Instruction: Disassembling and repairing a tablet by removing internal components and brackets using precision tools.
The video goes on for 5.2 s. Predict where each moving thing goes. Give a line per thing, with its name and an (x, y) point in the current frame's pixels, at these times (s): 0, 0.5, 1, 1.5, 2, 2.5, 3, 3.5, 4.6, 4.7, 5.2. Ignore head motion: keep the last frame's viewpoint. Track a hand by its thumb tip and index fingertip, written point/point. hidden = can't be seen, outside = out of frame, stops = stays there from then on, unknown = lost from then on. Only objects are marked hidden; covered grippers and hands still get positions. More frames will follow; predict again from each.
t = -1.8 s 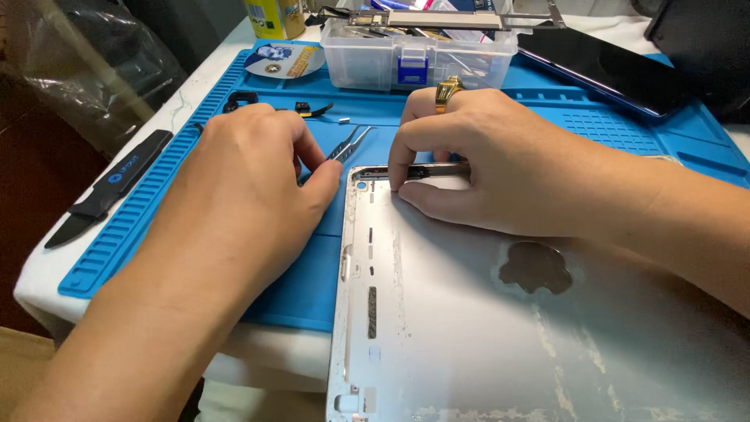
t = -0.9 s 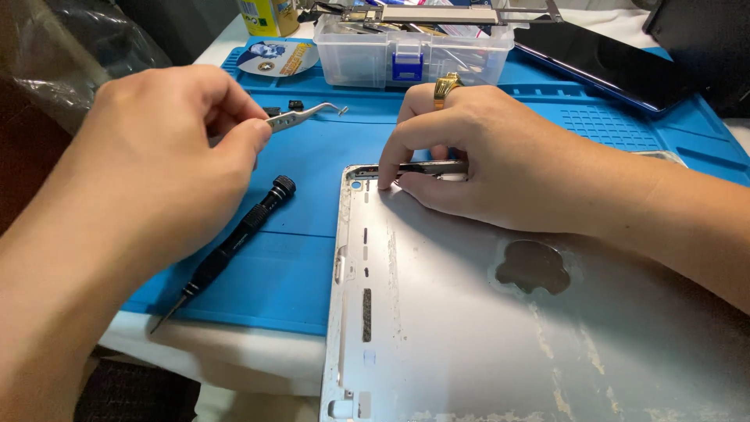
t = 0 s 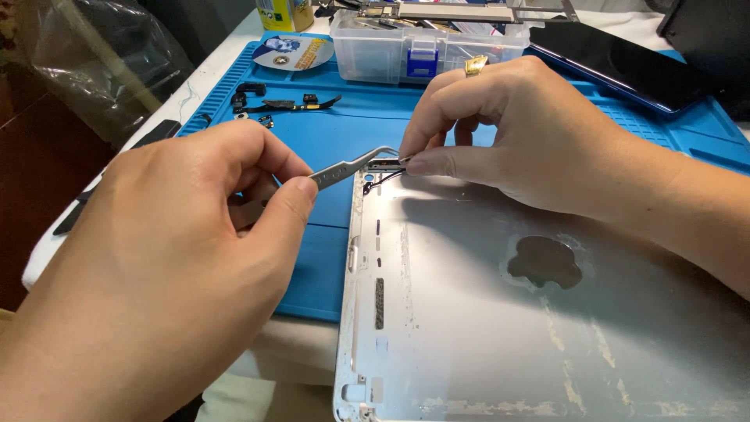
curved metal tweezers: (319, 181) (324, 185) (314, 185) (380, 204) (394, 194) (396, 191) (387, 191) (377, 191) (386, 180) (388, 181) (362, 174)
silver tablet back housing: (557, 287) (558, 287) (561, 306) (504, 330) (503, 334) (503, 335) (505, 337) (505, 337) (503, 332) stops
tiny silver metal piece: (404, 159) (392, 154) (379, 147) hidden hidden hidden hidden hidden hidden hidden hidden
left hand: (285, 201)/(287, 226) (273, 201)/(274, 224) (286, 204)/(291, 218) (372, 219)/(370, 224) (378, 215)/(370, 222) (380, 207)/(375, 209) (373, 207)/(368, 216) (365, 207)/(359, 216) (368, 191)/(363, 205) (372, 194)/(363, 207) (358, 177)/(356, 189)
right hand: (416, 173)/(411, 172) (420, 167)/(418, 166) (483, 172)/(460, 167) (507, 192)/(468, 150) (494, 196)/(439, 169) (489, 196)/(428, 166) (492, 192)/(422, 168) (494, 191)/(424, 166) (493, 190)/(423, 174) (493, 189)/(419, 177) (496, 189)/(422, 172)

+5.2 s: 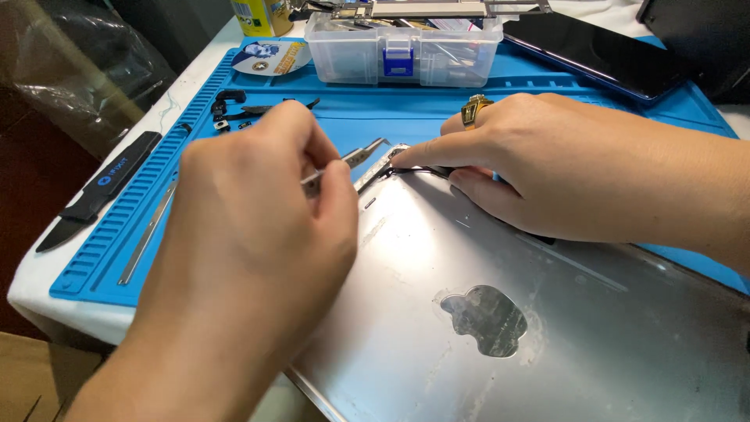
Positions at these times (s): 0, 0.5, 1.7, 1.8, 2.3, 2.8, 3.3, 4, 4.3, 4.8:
curved metal tweezers: (328, 171) (329, 161) (342, 163) (343, 165) (350, 171) (357, 168) (341, 168) (349, 170) stops
left hand: (325, 174)/(324, 187) (316, 165)/(332, 182) (343, 177)/(333, 181) (337, 184)/(326, 188) (345, 188)/(339, 199) (346, 183)/(340, 194) (331, 183)/(331, 189) (338, 184)/(332, 198) (333, 185)/(333, 192) (335, 181)/(332, 186)

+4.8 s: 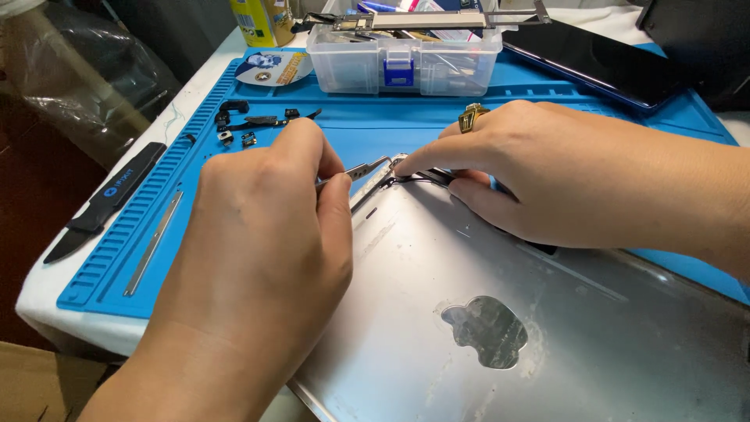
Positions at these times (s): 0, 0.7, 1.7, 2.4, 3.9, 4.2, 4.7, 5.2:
curved metal tweezers: (348, 175) (344, 174) (355, 188) (342, 201) (345, 202) stops
left hand: (335, 189)/(333, 194) (330, 186)/(331, 193) (337, 205)/(337, 205) (327, 228)/(325, 237) (331, 231)/(331, 229) stops
right hand: (469, 190)/(410, 172) (465, 183)/(396, 175) (409, 161)/(396, 153) (403, 156)/(403, 161) (408, 163)/(406, 163) (409, 161)/(403, 166) (413, 159)/(406, 164) (409, 157)/(407, 161)

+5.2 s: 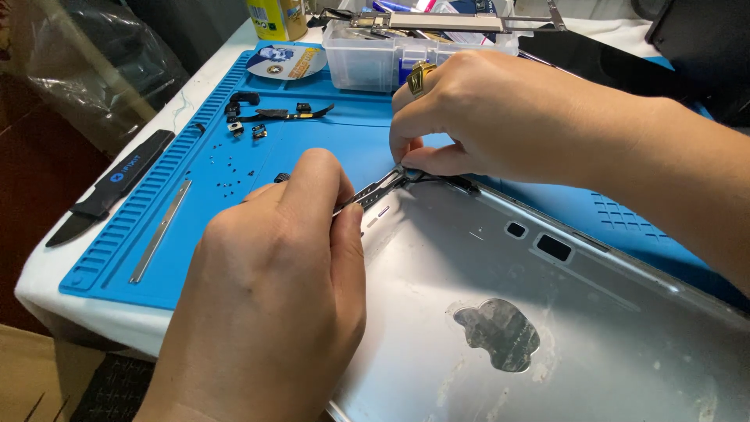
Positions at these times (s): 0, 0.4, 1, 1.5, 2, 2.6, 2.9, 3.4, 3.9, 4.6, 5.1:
curved metal tweezers: (361, 198) (363, 196) (350, 171) (354, 169) (350, 165) (371, 195) (377, 188) (388, 188) (392, 188) (385, 186) (387, 182)
left hand: (342, 230)/(339, 226) (343, 220)/(341, 223) (336, 175)/(347, 199) (344, 170)/(352, 203) (324, 171)/(339, 195) (365, 214)/(368, 207) (365, 210)/(373, 201) (371, 207)/(371, 215) (376, 213)/(381, 202) (374, 202)/(374, 201) (375, 200)/(377, 198)
right hand: (421, 157)/(419, 161) (412, 158)/(418, 161) (438, 153)/(419, 159) (438, 155)/(418, 159) (430, 148)/(414, 158) (433, 154)/(413, 165) (437, 148)/(416, 161) stops

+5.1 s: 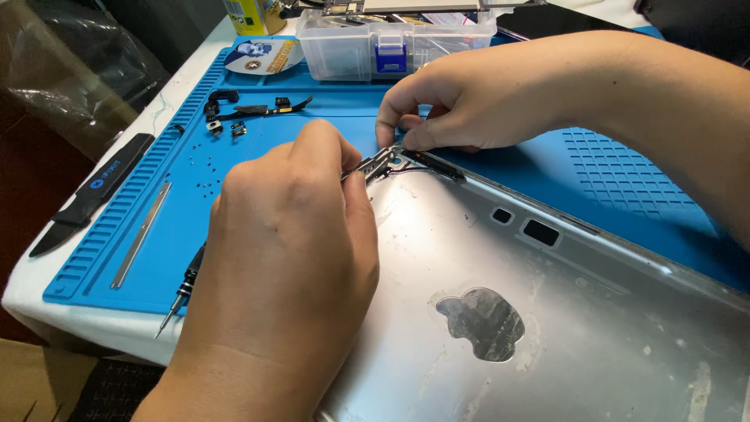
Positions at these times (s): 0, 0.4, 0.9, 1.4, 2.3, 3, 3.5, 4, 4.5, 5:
curved metal tweezers: (361, 169) (364, 169) (363, 164) (357, 171) (365, 167) (368, 163) (347, 157) (69, 149) (97, 176) (256, 241)
left hand: (349, 188)/(352, 186) (347, 190)/(349, 190) (347, 185)/(350, 188) (343, 192)/(353, 194) (348, 187)/(350, 188) (349, 178)/(349, 186) (336, 178)/(333, 180) (44, 154)/(38, 97) (68, 201)/(79, 152) (270, 262)/(228, 294)
right hand: (410, 132)/(398, 146) (414, 133)/(395, 139) (405, 156)/(397, 154) (403, 157)/(399, 154) (407, 134)/(400, 138) (407, 135)/(405, 138) (407, 150)/(399, 150) (403, 154)/(397, 153) (429, 149)/(425, 149) (493, 190)/(507, 192)

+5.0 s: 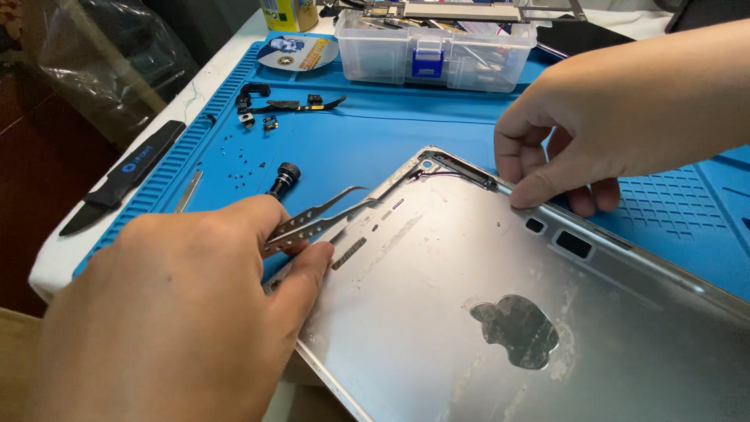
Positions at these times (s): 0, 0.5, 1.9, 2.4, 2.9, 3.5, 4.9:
curved metal tweezers: (293, 232) (281, 216) (178, 105) (193, 114) (183, 102) (195, 148) (324, 190)
silver tablet back housing: (516, 333) (531, 277) stops
left hand: (305, 254)/(263, 282) (330, 257)/(284, 265) (163, 100)/(171, 89) (179, 112)/(184, 101) (162, 102)/(171, 88) (179, 160)/(187, 143) (333, 201)/(335, 192)
right hand: (531, 199)/(543, 202) (479, 155)/(477, 157) (428, 173)/(412, 147) stops

